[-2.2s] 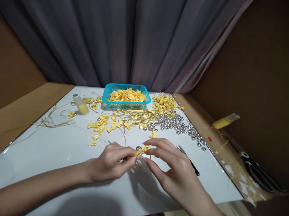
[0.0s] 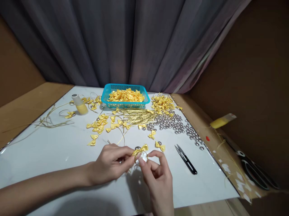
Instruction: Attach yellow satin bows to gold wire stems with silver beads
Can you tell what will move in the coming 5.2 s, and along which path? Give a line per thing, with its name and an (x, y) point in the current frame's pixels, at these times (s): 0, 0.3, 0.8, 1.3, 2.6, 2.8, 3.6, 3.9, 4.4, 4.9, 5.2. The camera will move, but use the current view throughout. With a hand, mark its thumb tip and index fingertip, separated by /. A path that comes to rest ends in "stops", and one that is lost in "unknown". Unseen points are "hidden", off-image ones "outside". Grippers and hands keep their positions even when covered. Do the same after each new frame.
yellow satin bow with gold wire loop and silver bead: (140, 151) (140, 151) (140, 149) (138, 159) (136, 141) (137, 137) (135, 136) stops
left hand: (137, 154)/(135, 162) (138, 154)/(136, 162) (137, 152)/(134, 163) (137, 159)/(142, 161) (137, 143)/(137, 148) (136, 138)/(132, 147) (137, 138)/(133, 145) (135, 138)/(131, 145) stops
right hand: (141, 158)/(147, 160) (144, 166)/(143, 162) (144, 169)/(139, 164) (147, 155)/(142, 158) (135, 135)/(139, 141) (133, 132)/(139, 136) (134, 131)/(138, 135) (135, 131)/(138, 131) (137, 136)/(134, 136) (137, 140)/(137, 141) (136, 140)/(140, 144)

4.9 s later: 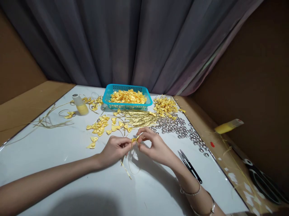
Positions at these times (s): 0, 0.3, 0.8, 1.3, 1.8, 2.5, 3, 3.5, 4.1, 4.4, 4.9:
yellow satin bow with gold wire loop and silver bead: (135, 140) (135, 140) (135, 142) (139, 151) (135, 140) (137, 144) (136, 147) (136, 143) (137, 141) (138, 141) (138, 144)
left hand: (134, 143)/(132, 151) (134, 143)/(132, 151) (133, 144)/(127, 154) (135, 153)/(133, 162) (135, 142)/(130, 150) (136, 146)/(131, 156) (135, 149)/(127, 159) (137, 147)/(133, 156) (138, 142)/(136, 150) stops
right hand: (139, 145)/(139, 146) (138, 146)/(142, 150) (147, 136)/(153, 146) (146, 133)/(145, 133) (152, 143)/(151, 144) (141, 138)/(144, 136) (135, 141)/(140, 149) (137, 136)/(141, 144) (139, 133)/(143, 143) (140, 131)/(143, 141) (139, 133)/(140, 142)

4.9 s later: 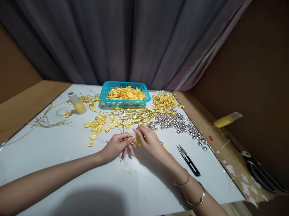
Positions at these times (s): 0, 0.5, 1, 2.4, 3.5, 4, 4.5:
yellow satin bow with gold wire loop and silver bead: (136, 140) (132, 142) (132, 144) (132, 137) stops
left hand: (136, 138)/(135, 146) (133, 138)/(128, 147) (133, 141)/(127, 147) (131, 134)/(129, 144) (129, 135)/(133, 140) (129, 136)/(131, 143) (129, 138)/(131, 143)
right hand: (136, 129)/(138, 138) (134, 136)/(134, 138) (135, 152)/(135, 148) (199, 101)/(198, 93) (155, 120)/(157, 124) (131, 158)/(131, 145) (126, 150)/(135, 138)

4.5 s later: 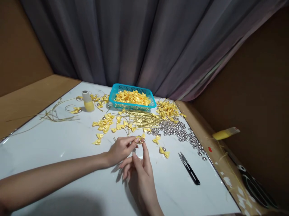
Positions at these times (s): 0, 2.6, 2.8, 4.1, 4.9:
yellow satin bow with gold wire loop and silver bead: (140, 138) (140, 136) (143, 141) (143, 146) (144, 152)
left hand: (137, 140)/(139, 146) (137, 137)/(137, 145) (139, 143)/(139, 151) (142, 149)/(139, 156) (142, 156)/(141, 159)

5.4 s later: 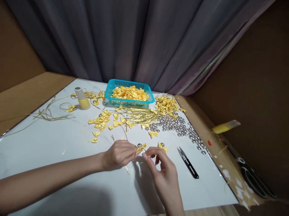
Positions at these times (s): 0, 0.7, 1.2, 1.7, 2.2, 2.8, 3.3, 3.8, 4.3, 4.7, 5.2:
yellow satin bow with gold wire loop and silver bead: (141, 148) (140, 155) (140, 150) (139, 155) (140, 148) (140, 147) (137, 135) (141, 134) (139, 132) (135, 121) (139, 134)
left hand: (139, 152)/(140, 155) (137, 160)/(138, 163) (138, 156)/(137, 160) (138, 159)/(134, 163) (138, 153)/(136, 159) (137, 149)/(137, 158) (138, 136)/(139, 142) (144, 132)/(145, 137) (142, 129)/(141, 134) (136, 121)/(138, 126) (142, 132)/(141, 143)
right hand: (146, 154)/(145, 159) (145, 148)/(146, 156) (147, 160)/(148, 167) (144, 152)/(144, 159) (146, 154)/(148, 162) (145, 155)/(141, 162) (142, 163)/(140, 154) (138, 153)/(148, 144) (134, 152)/(131, 156) (138, 184)/(137, 176) (138, 153)/(139, 143)

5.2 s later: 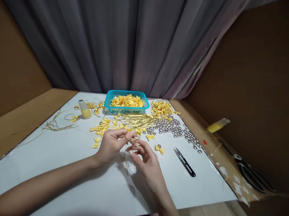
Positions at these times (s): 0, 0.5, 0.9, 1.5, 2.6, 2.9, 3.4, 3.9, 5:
yellow satin bow with gold wire loop and silver bead: (133, 134) (136, 136) (135, 137) (136, 137) (136, 135) (136, 135) (137, 135) (138, 135) (141, 143)
left hand: (135, 132)/(135, 141) (136, 137)/(139, 144) (136, 138)/(138, 145) (136, 138)/(138, 146) (138, 136)/(141, 142) (138, 135)/(141, 142) (138, 136)/(142, 138) (139, 138)/(144, 139) (141, 145)/(145, 151)
right hand: (133, 151)/(134, 143) (129, 159)/(127, 164) (131, 150)/(133, 147) (134, 144)/(136, 162) (133, 146)/(135, 160) (134, 146)/(134, 157) (140, 147)/(135, 153) (136, 157)/(132, 174) (143, 153)/(140, 163)

